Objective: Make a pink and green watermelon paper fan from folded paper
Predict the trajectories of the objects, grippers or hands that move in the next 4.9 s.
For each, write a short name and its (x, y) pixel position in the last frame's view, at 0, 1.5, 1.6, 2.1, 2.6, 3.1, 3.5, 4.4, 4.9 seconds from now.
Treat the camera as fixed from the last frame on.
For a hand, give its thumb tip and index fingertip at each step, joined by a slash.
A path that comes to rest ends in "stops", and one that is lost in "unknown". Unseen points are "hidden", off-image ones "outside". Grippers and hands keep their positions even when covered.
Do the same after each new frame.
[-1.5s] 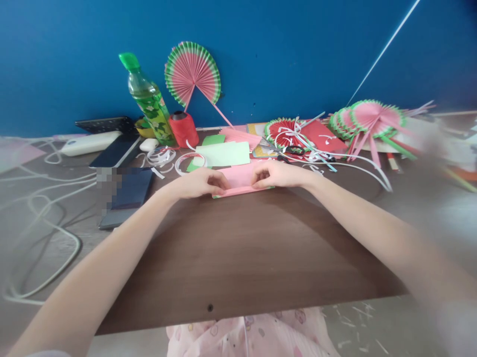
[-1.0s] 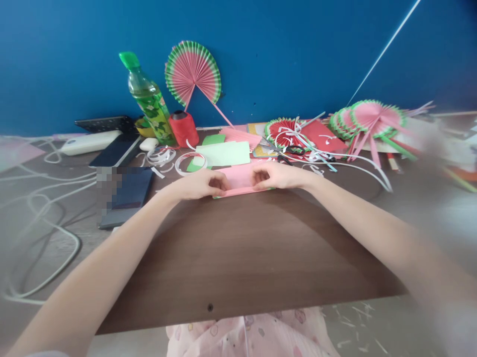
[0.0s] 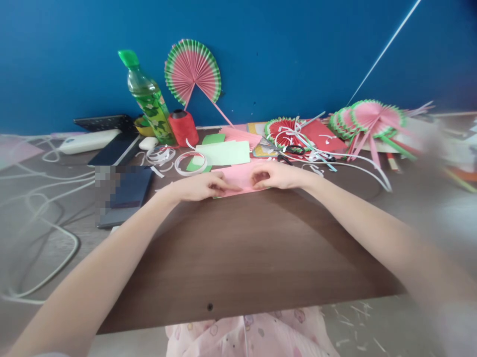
pink paper sheet with green edges: (240, 178) (241, 179) (242, 179) (241, 178) (241, 195) (245, 198) (245, 199) (239, 201) (244, 203)
left hand: (225, 193)/(239, 191) (232, 195)/(237, 192) (231, 190)/(234, 192) (228, 177)/(232, 181) (228, 175)/(230, 179) (220, 183)/(225, 184) (221, 182)/(227, 186) (223, 189)/(226, 193) (223, 191)/(229, 187)
right hand: (255, 188)/(254, 187) (256, 191)/(256, 189) (254, 193)/(256, 189) (255, 177)/(251, 183) (253, 179)/(248, 178) (258, 180)/(252, 184) (260, 179)/(253, 185) (254, 191)/(243, 192) (252, 187)/(249, 183)

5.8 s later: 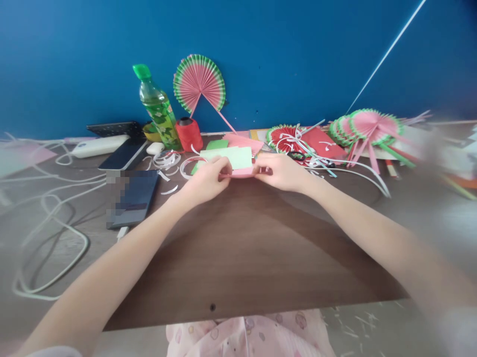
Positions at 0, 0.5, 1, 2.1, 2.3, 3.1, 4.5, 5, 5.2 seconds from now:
pink paper sheet with green edges: (243, 173) (245, 184) (244, 185) (244, 187) (244, 188) (242, 188) (247, 195) stops
left hand: (225, 178)/(228, 177) (233, 188)/(230, 187) (232, 190)/(231, 190) (230, 195)/(238, 190) (228, 194)/(240, 192) (223, 194)/(239, 199) (223, 184)/(230, 182) (220, 187)/(226, 187) (221, 187)/(226, 188)
right hand: (255, 174)/(256, 179) (257, 189)/(257, 187) (257, 190)/(259, 190) (256, 192)/(252, 189) (256, 193)/(248, 191) (257, 195)/(250, 196) (265, 185)/(257, 185) (269, 185)/(260, 187) (270, 186)/(261, 188)

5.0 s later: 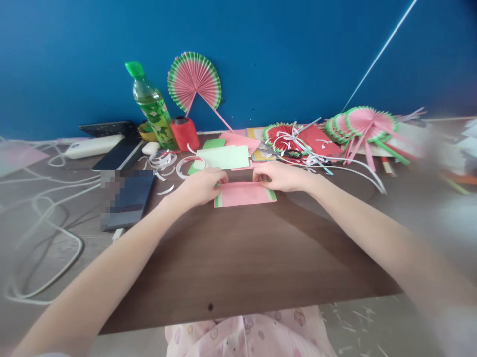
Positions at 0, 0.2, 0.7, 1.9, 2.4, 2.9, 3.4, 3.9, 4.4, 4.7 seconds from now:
pink paper sheet with green edges: (244, 194) (244, 194) (244, 195) (248, 196) (246, 199) (246, 192) (244, 185) (243, 181) (241, 185) (241, 185)
left hand: (217, 187)/(223, 186) (217, 186)/(223, 188) (219, 185)/(224, 189) (224, 198)/(232, 191) (224, 188)/(229, 189) (225, 184)/(231, 179) (228, 178)/(229, 181) (230, 184)/(228, 185) (226, 189)/(226, 191) (226, 191)/(227, 190)
right hand: (265, 184)/(257, 186) (267, 185)/(258, 187) (268, 184)/(260, 188) (267, 195)/(262, 200) (263, 186)/(256, 186) (258, 184)/(259, 184) (258, 176)/(254, 174) (258, 181)/(257, 184) stops

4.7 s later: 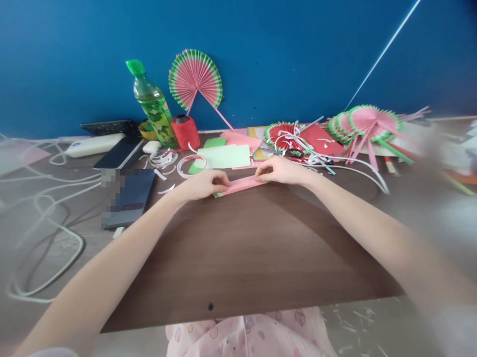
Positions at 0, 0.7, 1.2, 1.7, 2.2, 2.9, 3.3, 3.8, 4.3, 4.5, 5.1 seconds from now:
left hand: (227, 190)/(227, 190) (227, 193)/(227, 192) (227, 193)/(236, 187) (224, 189)/(243, 187) (228, 193)/(244, 191) (228, 187)/(230, 184) (224, 177)/(227, 179) (221, 187)/(226, 187) (220, 188)/(226, 190) (220, 187)/(228, 190) (226, 200)/(233, 198)
right hand: (258, 181)/(257, 183) (258, 182)/(258, 183) (257, 182)/(259, 183) (256, 183)/(263, 180) (258, 181)/(261, 180) (257, 183)/(255, 185) (256, 175)/(255, 177) (261, 184)/(257, 186) (265, 184)/(259, 188) (266, 183)/(256, 187) (262, 195)/(254, 197)

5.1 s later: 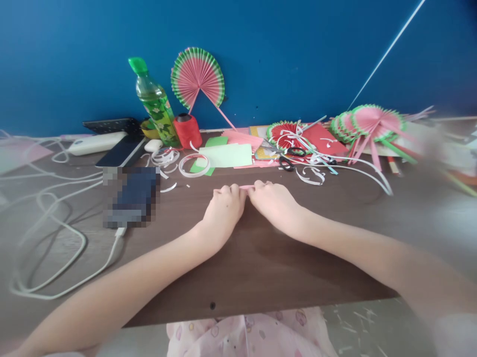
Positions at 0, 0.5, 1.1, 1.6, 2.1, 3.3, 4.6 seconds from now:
left hand: (228, 199)/(235, 197) (230, 193)/(237, 193) (233, 187)/(241, 184) (238, 181)/(239, 184) (233, 188)/(231, 190) (227, 184)/(229, 187) (222, 185)/(238, 189)
right hand: (264, 194)/(256, 197) (264, 189)/(256, 191) (258, 184)/(253, 184) (259, 180)/(259, 180) (257, 191)/(255, 186) (263, 184)/(265, 186) (263, 183)/(246, 188)

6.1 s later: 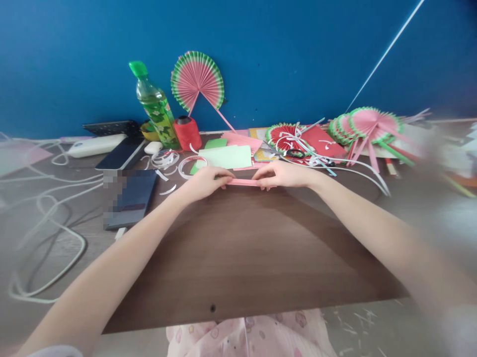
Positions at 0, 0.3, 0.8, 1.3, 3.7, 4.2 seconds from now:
pink paper sheet with green edges: (244, 182) (244, 178) (243, 178) (242, 177) (232, 135) (232, 135)
white tape roll: (193, 167) (193, 167) (193, 167) (193, 167) (184, 162) (191, 131)
right hand: (256, 186)/(253, 187) (260, 181)/(257, 183) (260, 181)/(258, 181) (259, 179)/(258, 179) (190, 174)/(189, 178) (202, 141)/(201, 145)

